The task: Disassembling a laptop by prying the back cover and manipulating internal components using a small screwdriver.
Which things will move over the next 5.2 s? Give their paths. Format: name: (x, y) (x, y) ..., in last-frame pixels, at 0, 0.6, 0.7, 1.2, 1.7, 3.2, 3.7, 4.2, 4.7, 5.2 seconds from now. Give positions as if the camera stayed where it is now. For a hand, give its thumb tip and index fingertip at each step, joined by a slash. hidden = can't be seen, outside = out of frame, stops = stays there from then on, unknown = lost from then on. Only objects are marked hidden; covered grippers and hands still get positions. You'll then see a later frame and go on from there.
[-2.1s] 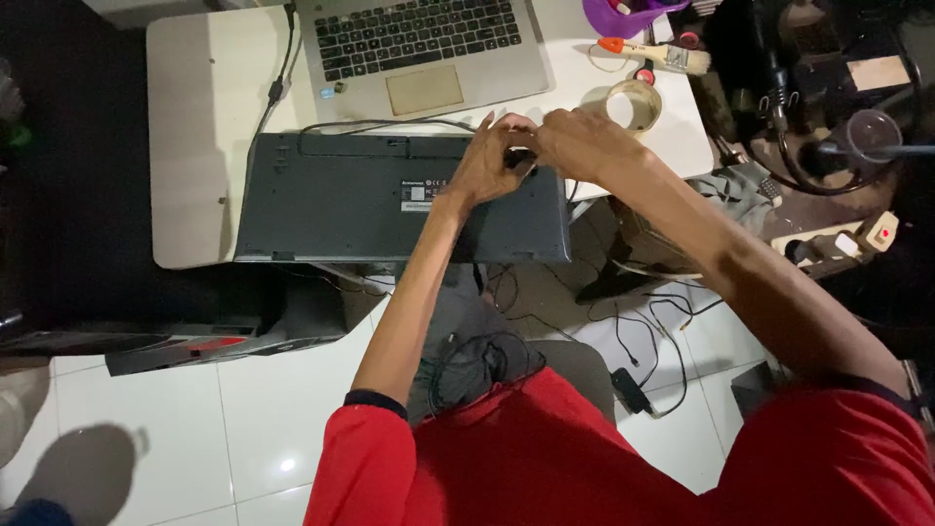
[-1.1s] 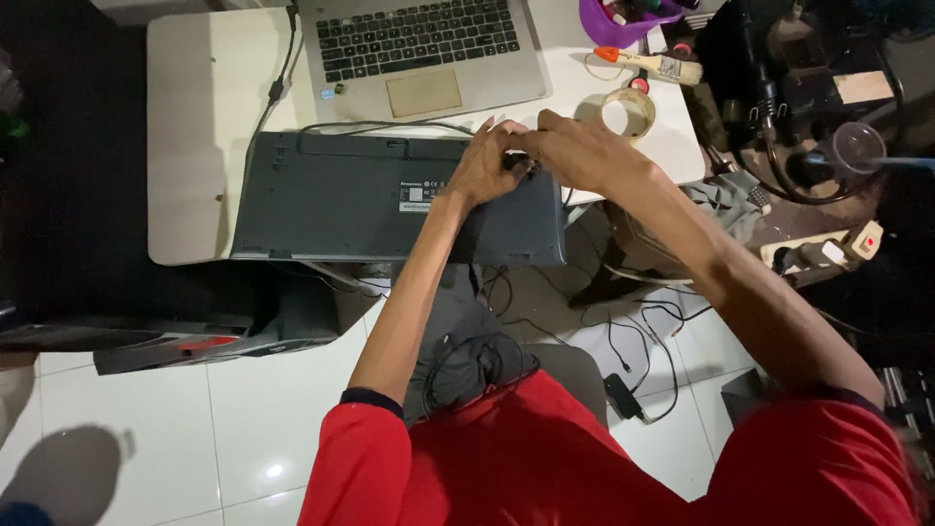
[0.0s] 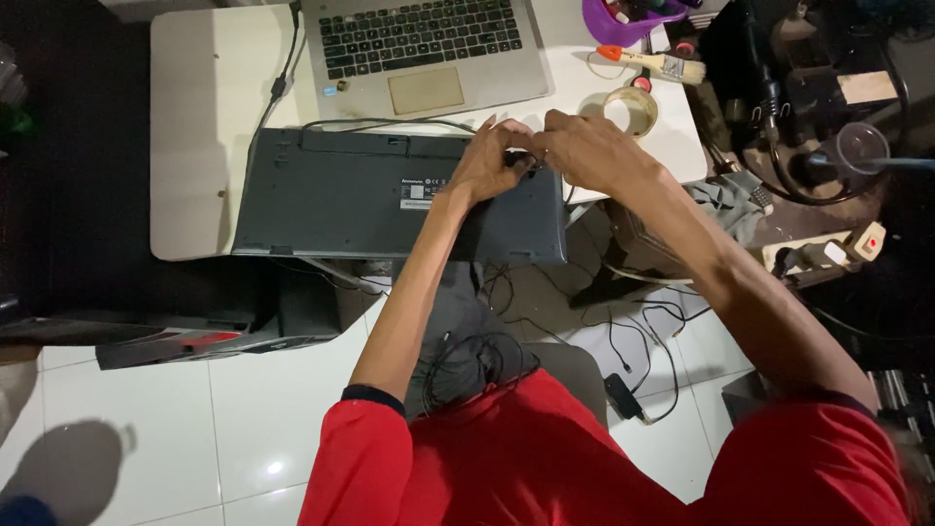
small red-handled screwdriver: hidden hidden hidden (546, 156) (550, 156) hidden hidden (570, 145) (565, 142) (550, 140)
left hand: (533, 162)/(541, 154) (529, 162)/(534, 149) (529, 161)/(534, 148) (529, 160)/(536, 149) (532, 165)/(535, 156) (541, 163)/(545, 162) (539, 164)/(544, 165) (535, 145)/(540, 143) (529, 131)/(537, 135) (528, 131)/(534, 133)
right hand: (552, 156)/(547, 153) (555, 166)/(550, 156) (554, 166)/(551, 157) (559, 161)/(559, 154) (559, 160)/(562, 152) (678, 54)/(688, 34) (680, 64)/(684, 55) (546, 144)/(550, 129) (542, 142)/(547, 123) (543, 137)/(534, 118)

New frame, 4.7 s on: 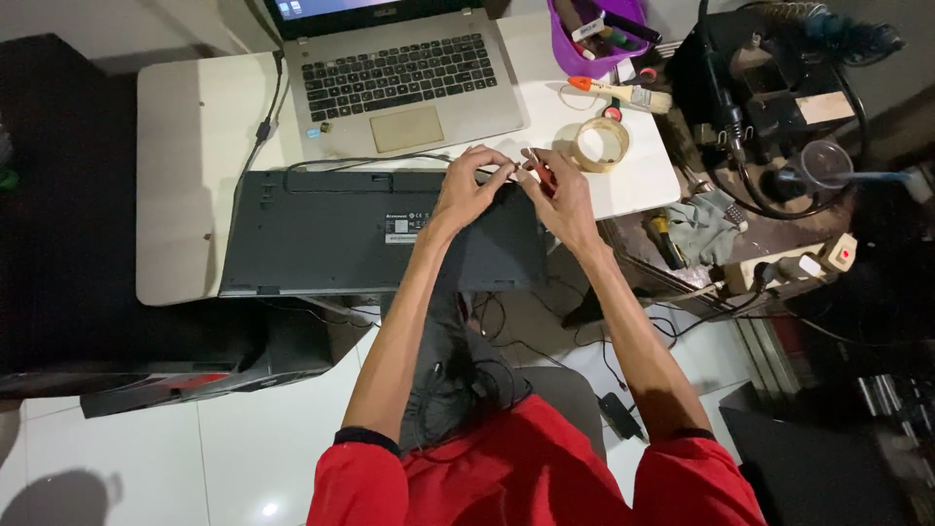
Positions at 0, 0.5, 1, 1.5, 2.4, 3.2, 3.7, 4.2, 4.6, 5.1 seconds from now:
small red-handled screwdriver: (542, 172) (527, 171) (530, 174) (528, 171) (521, 175) (514, 174) (517, 172) stops
left hand: (507, 163)/(515, 166) (506, 163)/(512, 164) (506, 162)/(511, 169) (507, 162)/(512, 157) (496, 163)/(497, 160) (489, 156)/(492, 156) (495, 159)/(493, 161) stops
right hand: (520, 173)/(524, 155) (520, 169)/(511, 151) (516, 167)/(505, 163) stops

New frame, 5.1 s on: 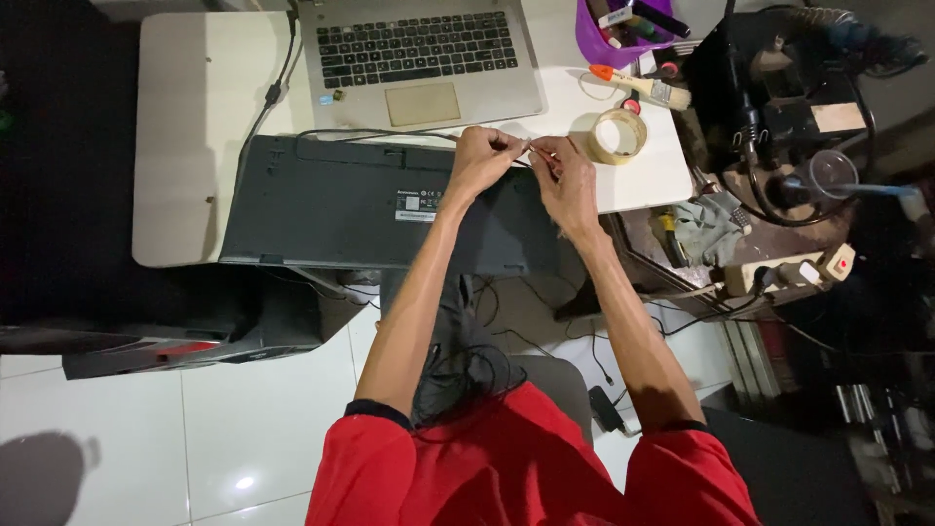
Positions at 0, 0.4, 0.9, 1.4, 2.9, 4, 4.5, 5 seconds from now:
small red-handled screwdriver: (546, 158) (545, 158) (553, 158) (586, 149) (551, 166) (542, 172) (546, 171) (555, 164)
left hand: (519, 146)/(519, 148) (521, 147)/(519, 149) (521, 150)/(520, 146) (505, 163)/(524, 164) (524, 179)/(535, 175) stops
right hand: (530, 158)/(532, 145) (534, 156)/(533, 144) (536, 156)/(535, 144) (565, 155)/(566, 135) (548, 177)/(550, 162) (553, 173)/(558, 170) (557, 173)/(550, 170) (562, 170)/(561, 164)

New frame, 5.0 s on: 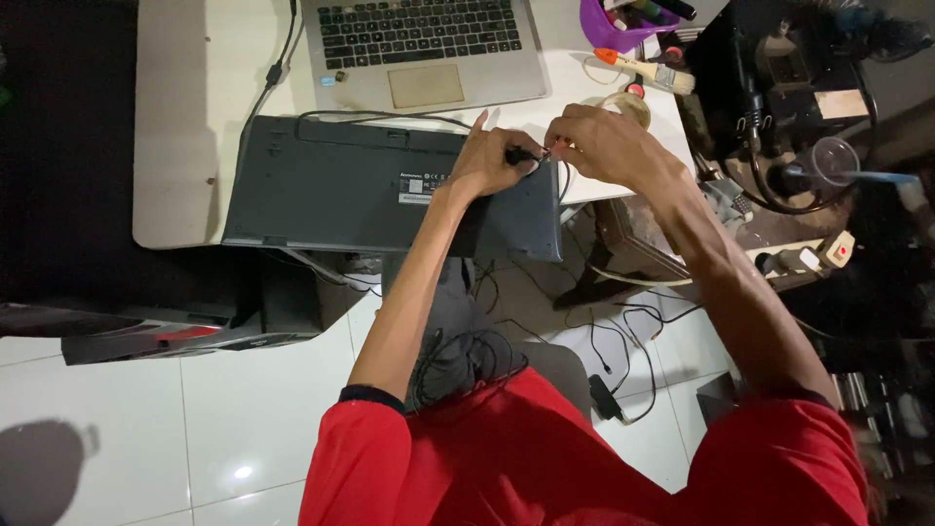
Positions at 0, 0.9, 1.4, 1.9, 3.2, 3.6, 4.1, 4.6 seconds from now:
small red-handled screwdriver: (557, 148) (555, 156) (626, 121) (627, 143) hidden hidden hidden hidden
left hand: (529, 163)/(538, 154) (520, 150)/(532, 150) (524, 146)/(539, 146) (509, 154)/(533, 151) (515, 155)/(528, 142) (500, 264)/(501, 282) (530, 244)/(541, 266) (533, 248)/(549, 260)
right hand: (563, 153)/(563, 148) (539, 160)/(541, 144) (620, 127)/(620, 112) (616, 144)/(617, 132) (538, 195)/(554, 185) (549, 189)/(558, 192) (546, 200)/(541, 193) (553, 185)/(555, 191)

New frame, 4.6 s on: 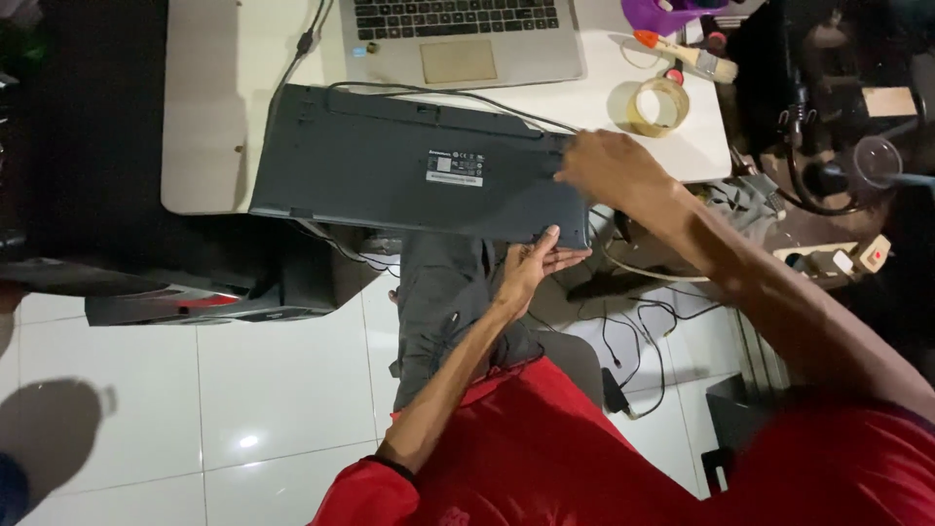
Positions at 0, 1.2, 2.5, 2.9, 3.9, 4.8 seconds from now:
small red-handled screwdriver: hidden hidden hidden (570, 161) (571, 155) (699, 190)
left hand: (557, 231)/(571, 245) (556, 227)/(570, 233) (544, 165)/(554, 157) (552, 167)/(553, 162) (555, 176)/(557, 161) (659, 103)/(653, 97)
right hand: (580, 169)/(581, 175) (569, 177)/(580, 169) (581, 169)/(571, 147) (576, 177)/(581, 149) (586, 156)/(579, 145) (688, 182)/(687, 176)

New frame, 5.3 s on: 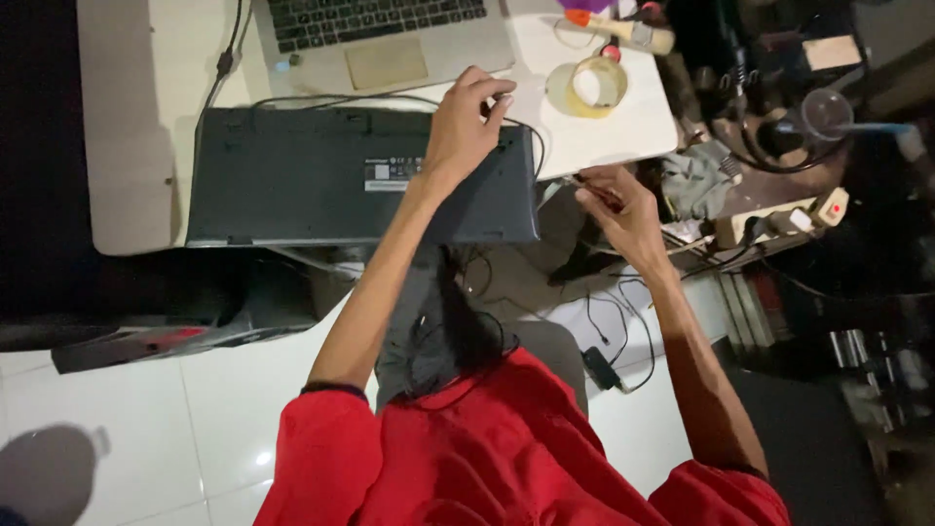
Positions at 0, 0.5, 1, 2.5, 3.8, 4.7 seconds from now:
black Lenovo keyboard: (364, 175) (364, 175) (354, 185) (342, 180) stops
small red-handled screwdriver: (596, 191) (541, 228) (534, 231) hidden hidden hidden
left hand: (506, 102)/(513, 92) (510, 277)/(505, 296) (517, 239)/(525, 251) (510, 233)/(516, 243) (506, 236)/(521, 244) (506, 237)/(508, 249)
right hand: (579, 197)/(582, 177) (537, 233)/(533, 229) (533, 232)/(531, 229) (517, 218)/(504, 209) (521, 221)/(536, 208) (520, 232)/(540, 224)

